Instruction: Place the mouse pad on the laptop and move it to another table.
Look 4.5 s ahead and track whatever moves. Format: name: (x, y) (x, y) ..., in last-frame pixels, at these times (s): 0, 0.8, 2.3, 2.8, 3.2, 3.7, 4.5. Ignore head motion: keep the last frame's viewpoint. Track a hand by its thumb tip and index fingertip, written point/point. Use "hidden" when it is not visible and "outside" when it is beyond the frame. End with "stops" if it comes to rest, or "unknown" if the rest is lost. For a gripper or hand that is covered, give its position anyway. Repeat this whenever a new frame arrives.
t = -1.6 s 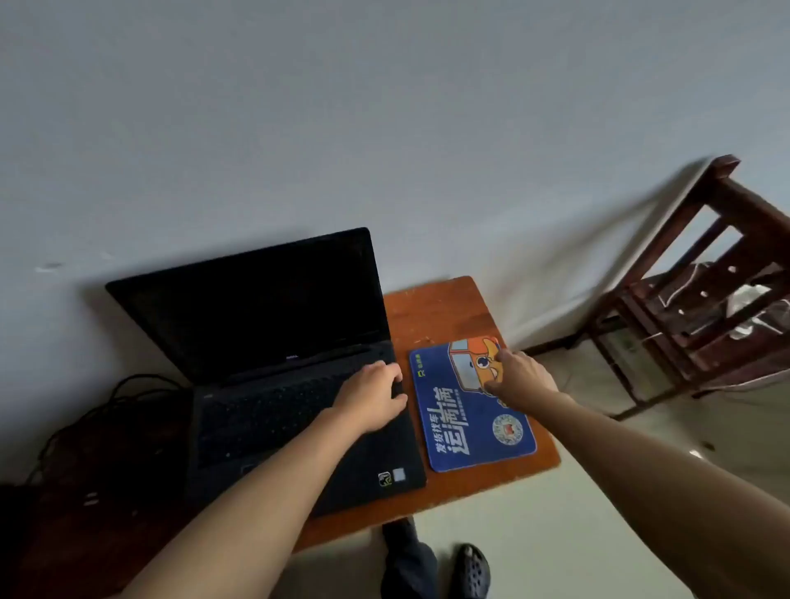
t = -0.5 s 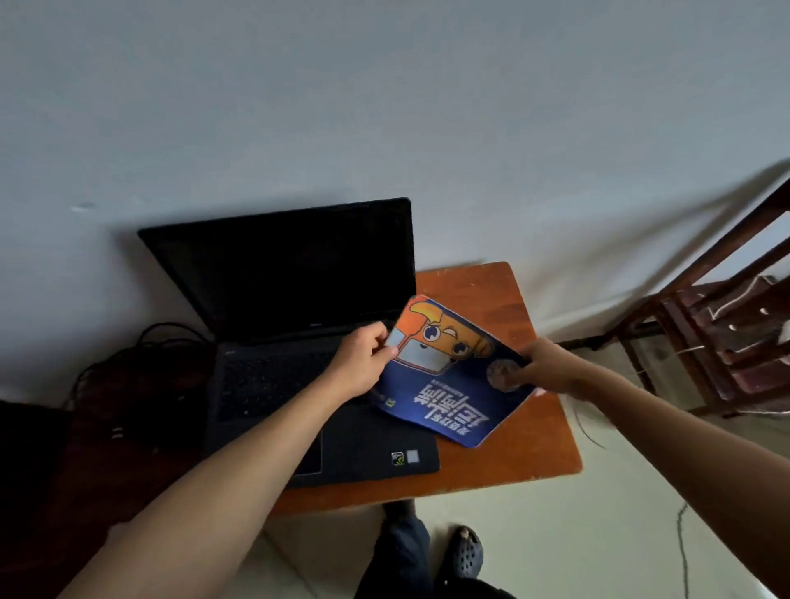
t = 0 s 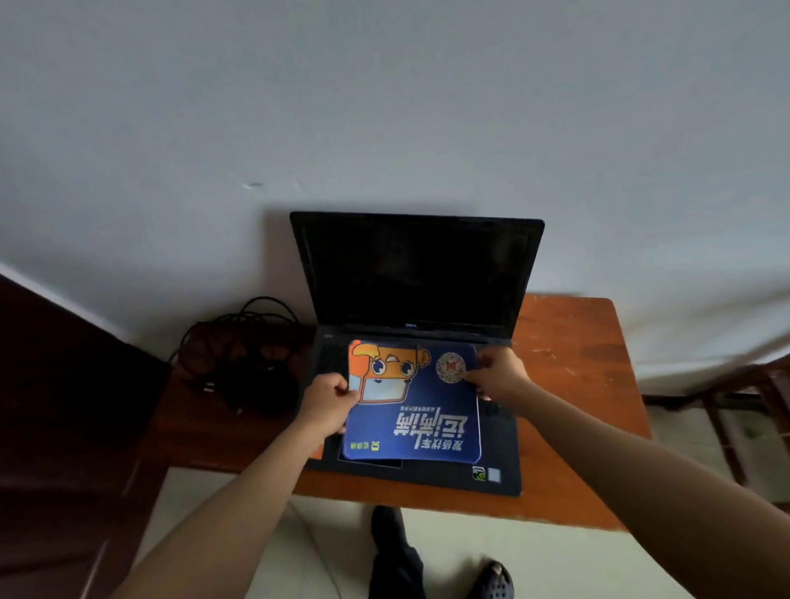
blue cartoon mouse pad: (412, 401) (407, 410) outside outside outside outside outside
black laptop: (413, 336) (408, 334) (692, 559) outside outside outside hidden
left hand: (354, 392)/(344, 401) (322, 362)/(306, 366) (558, 476)/(540, 434) outside outside outside outside
right hand: (466, 376)/(470, 375) (492, 375)/(515, 385) outside outside outside unknown

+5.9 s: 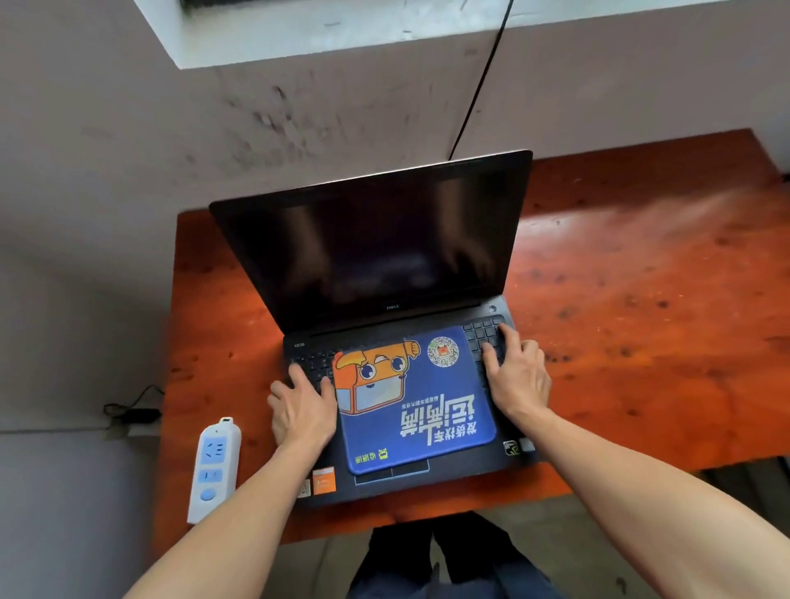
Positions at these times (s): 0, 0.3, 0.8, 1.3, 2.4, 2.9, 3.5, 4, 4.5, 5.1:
blue cartoon mouse pad: (411, 398) (408, 402) (407, 406) (501, 382) (626, 390) stops
black laptop: (395, 321) (395, 320) (394, 325) (394, 325) (394, 325) (394, 325) (396, 334) (394, 338) (389, 350) (397, 373)
left hand: (322, 379)/(292, 371) (322, 386)/(293, 374) (349, 413)/(336, 405) (432, 390)/(435, 393) (606, 438)/(588, 413) (421, 427)/(408, 405) (312, 490)/(289, 471) (323, 456)/(295, 418) (349, 461)/(316, 415) (328, 481)/(313, 456)
right hand: (488, 346)/(504, 328) (487, 349)/(506, 332) (462, 390)/(476, 378) (553, 374)/(547, 373) (645, 416)/(651, 372) (544, 401)/(543, 370) (502, 416)/(519, 387) (415, 341)/(411, 283) (372, 279)/(367, 230) (374, 297)/(352, 230)

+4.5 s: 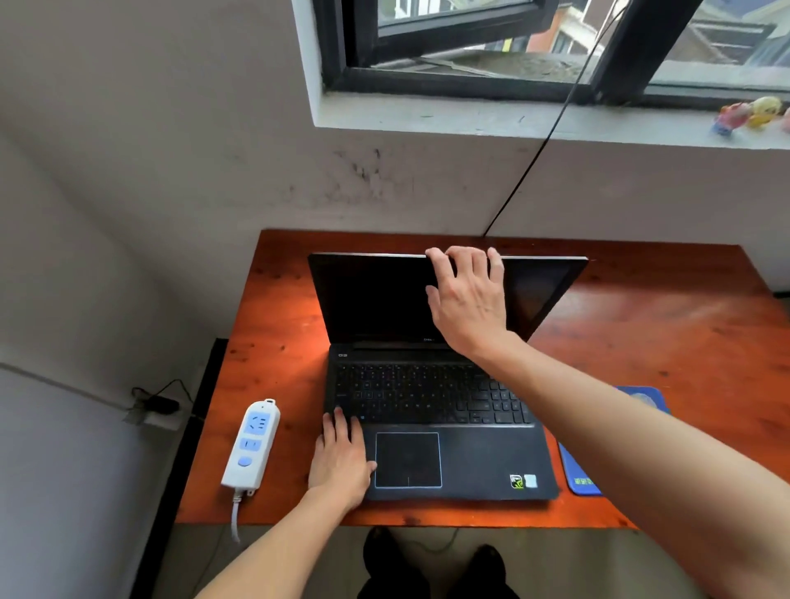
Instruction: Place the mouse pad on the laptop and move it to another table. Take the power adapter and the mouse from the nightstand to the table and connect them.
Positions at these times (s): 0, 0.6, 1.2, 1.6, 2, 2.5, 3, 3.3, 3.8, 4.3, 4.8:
black laptop: (432, 354) (444, 365) (487, 438) hidden hidden hidden hidden hidden hidden hidden hidden
left hand: (374, 456)/(351, 410) (358, 465)/(345, 443) outside unknown
right hand: (434, 290)/(438, 253) (435, 302)/(429, 249) outside unknown

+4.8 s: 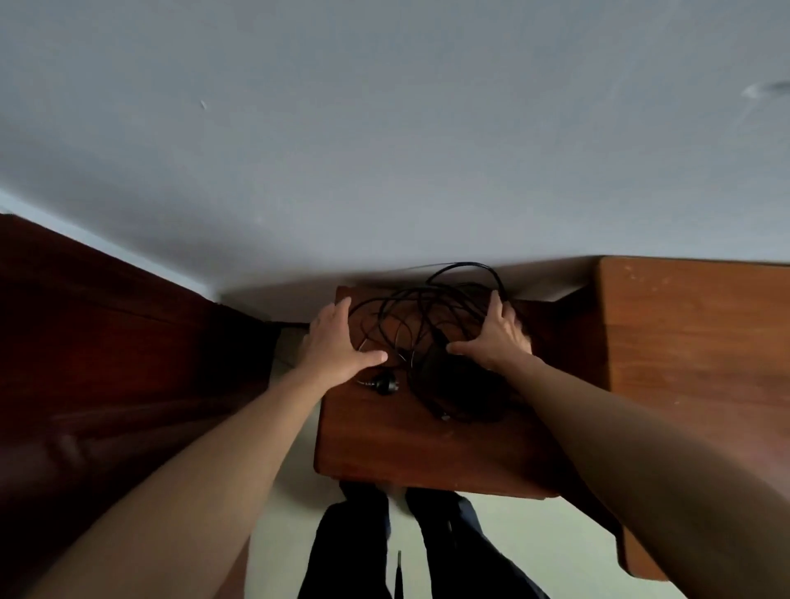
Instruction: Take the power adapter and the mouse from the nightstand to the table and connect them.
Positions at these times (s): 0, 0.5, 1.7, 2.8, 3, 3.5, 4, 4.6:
black power adapter with cables: (469, 368) (461, 371) (463, 390) (437, 434) (461, 448) outside outside outside
black wired mouse: (452, 389) (452, 389) (452, 389) (377, 442) (345, 435) (519, 516) outside outside
left hand: (386, 354)/(345, 295) (402, 358)/(397, 362) (395, 339)/(384, 337) (340, 393)/(338, 406) (359, 372)/(355, 392) (640, 450)/(614, 490) outside outside
right hand: (447, 349)/(499, 290) (458, 347)/(482, 344) (492, 389)/(515, 368) (419, 413)/(450, 400) (442, 411)/(474, 397) (680, 558)/(731, 573) outside outside

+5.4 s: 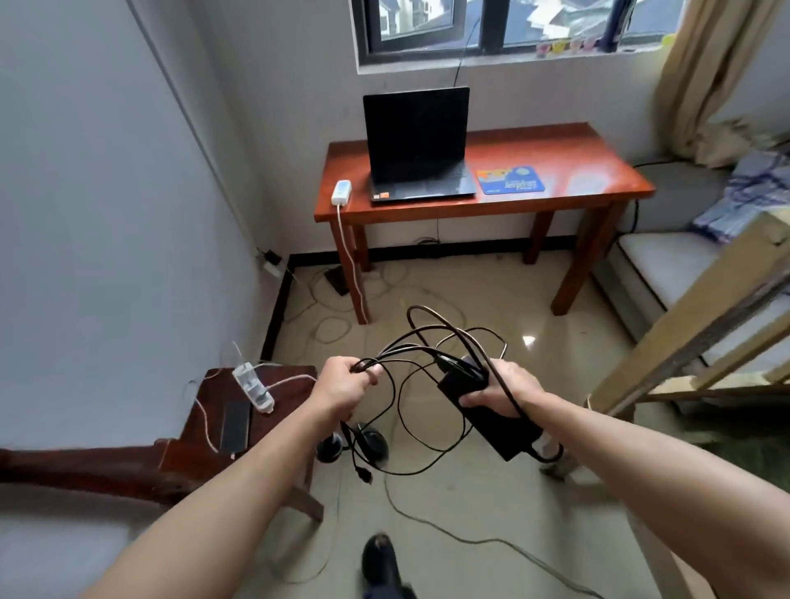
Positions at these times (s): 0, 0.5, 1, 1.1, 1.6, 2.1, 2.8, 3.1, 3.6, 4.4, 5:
black power adapter with cables: (489, 413) (468, 269) (527, 183) (534, 171) (554, 139) (561, 144) stops
black wired mouse: (372, 445) (377, 259) (464, 171) (475, 159) (506, 127) (522, 131) (521, 142) (522, 139) (517, 141) (454, 117) (419, 172)
left hand: (381, 368)/(379, 385) (399, 217)/(395, 226) (478, 142)/(475, 144) (486, 131)/(484, 134) (516, 103)/(514, 106) (522, 114)/(523, 116) (517, 125)/(513, 129) (514, 130)/(512, 130) (520, 145)/(510, 150) (453, 123)/(454, 124) (414, 169)/(413, 171)
right hand: (458, 403)/(468, 374) (447, 256)/(463, 250) (510, 178)/(529, 174) (517, 166)/(532, 165) (542, 134)/(559, 129) (548, 142)/(561, 139) (562, 136)/(562, 137) (573, 114)/(570, 111) (555, 140)/(564, 145) (513, 164)/(506, 161) (445, 144)/(445, 146)

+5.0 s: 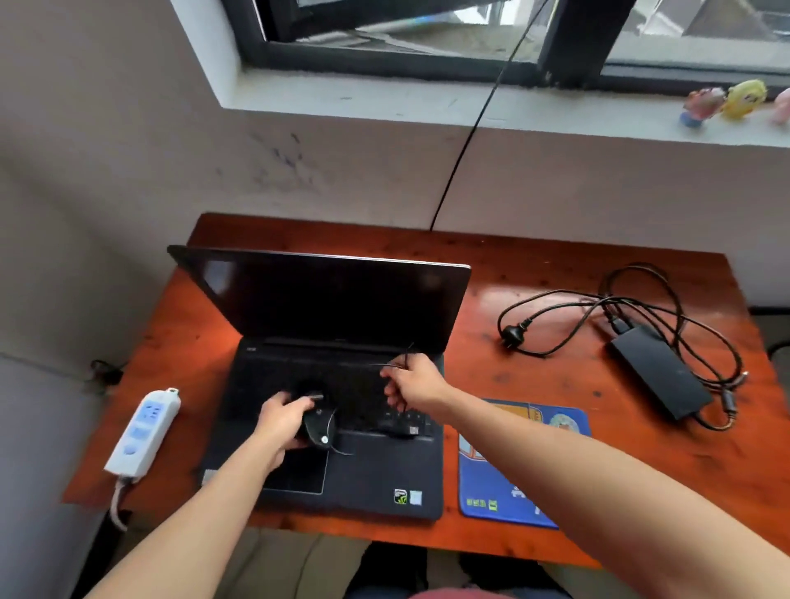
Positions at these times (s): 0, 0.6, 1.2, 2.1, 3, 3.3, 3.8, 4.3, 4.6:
black power adapter with cables: (659, 372) (659, 372) (651, 363) (619, 421) (509, 469) (484, 441) (488, 442) (475, 447) (485, 443)
left hand: (310, 405)/(310, 400) (313, 350)/(306, 366) (538, 352)/(530, 351) (574, 350)/(591, 363) (532, 360)/(541, 380) (512, 335)/(521, 357) (526, 326)/(531, 349) (476, 342)/(489, 360) (489, 345)/(501, 358)
right hand: (388, 370)/(384, 378) (413, 428)/(417, 388) (660, 381)/(672, 361) (674, 471)/(640, 412) (677, 268)/(672, 275) (770, 325)/(759, 318) (553, 322)/(544, 310) (771, 263)/(765, 274) (755, 345)/(742, 344)

